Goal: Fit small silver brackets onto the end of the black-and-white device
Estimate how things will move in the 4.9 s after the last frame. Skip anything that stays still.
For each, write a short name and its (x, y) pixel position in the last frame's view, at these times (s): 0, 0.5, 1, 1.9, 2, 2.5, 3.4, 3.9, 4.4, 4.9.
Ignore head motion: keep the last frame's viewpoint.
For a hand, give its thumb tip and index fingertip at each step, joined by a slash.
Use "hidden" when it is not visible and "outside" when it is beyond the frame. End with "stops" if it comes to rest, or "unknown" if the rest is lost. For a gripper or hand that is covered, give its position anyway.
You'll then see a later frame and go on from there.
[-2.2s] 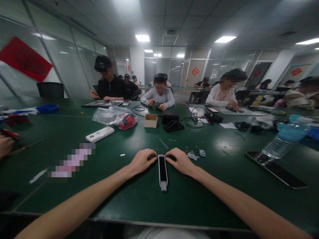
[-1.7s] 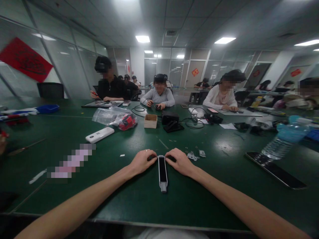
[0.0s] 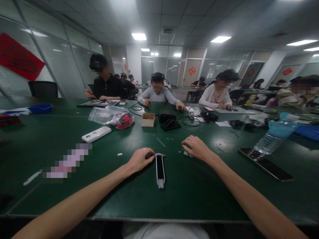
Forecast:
right hand: (184, 145)/(182, 146) (191, 145)/(189, 145) (190, 147)/(188, 149) (167, 156)/(166, 156) (167, 156)/(166, 157) (167, 156)/(165, 155) (165, 157)/(163, 155) (165, 157)/(163, 155) (185, 144)/(183, 144) (184, 148)/(183, 150)

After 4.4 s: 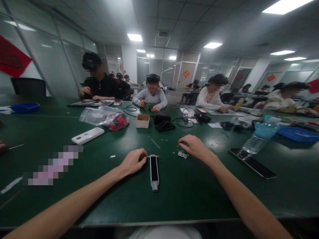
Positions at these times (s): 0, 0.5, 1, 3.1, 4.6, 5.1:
right hand: (179, 145)/(178, 146) (178, 150)/(178, 152) (177, 146)/(174, 147) (182, 146)/(181, 145) (188, 145)/(187, 146) (196, 136)/(194, 136)

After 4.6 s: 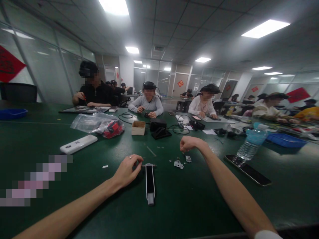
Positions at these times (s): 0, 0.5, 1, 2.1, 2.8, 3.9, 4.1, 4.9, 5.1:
right hand: (184, 152)/(184, 153) (192, 143)/(190, 143) (186, 165)/(186, 162) (143, 159)/(141, 159) (154, 158)/(152, 158) (153, 169)/(151, 166) stops

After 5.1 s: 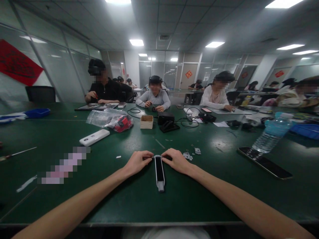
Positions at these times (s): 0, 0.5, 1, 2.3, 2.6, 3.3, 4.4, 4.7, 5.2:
right hand: (162, 159)/(161, 158) (162, 159)/(161, 158) (162, 159)/(160, 158) (198, 130)/(200, 128) (201, 132)/(203, 131) (207, 135)/(208, 134) (166, 150)/(172, 142) (166, 148)/(170, 139) (170, 146)/(172, 136)

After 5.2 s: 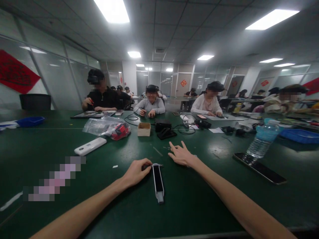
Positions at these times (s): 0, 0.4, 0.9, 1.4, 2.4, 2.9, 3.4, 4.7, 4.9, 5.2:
left hand: (151, 168)/(153, 168) (150, 169)/(152, 164) (150, 170)/(152, 166) (149, 170)/(150, 163) (152, 168)/(152, 168) (150, 169)/(153, 167) (144, 169)/(146, 167) (150, 170)/(151, 168) stops
right hand: (168, 155)/(169, 144) (174, 151)/(170, 146) (165, 156)/(163, 155) (161, 162)/(159, 162) (156, 168)/(153, 166) (155, 170)/(151, 166) (163, 162)/(160, 161) (162, 167)/(160, 168) stops

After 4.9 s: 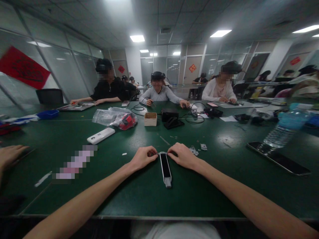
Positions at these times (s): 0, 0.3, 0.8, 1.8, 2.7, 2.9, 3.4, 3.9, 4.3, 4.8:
right hand: (169, 154)/(167, 154) (169, 154)/(167, 155) (169, 154)/(168, 154) (178, 139)/(178, 139) (172, 151)/(170, 151) (171, 153)/(168, 152) (170, 154)/(168, 153) (167, 155)/(164, 152) (196, 149)/(196, 149) (201, 146)/(200, 148)

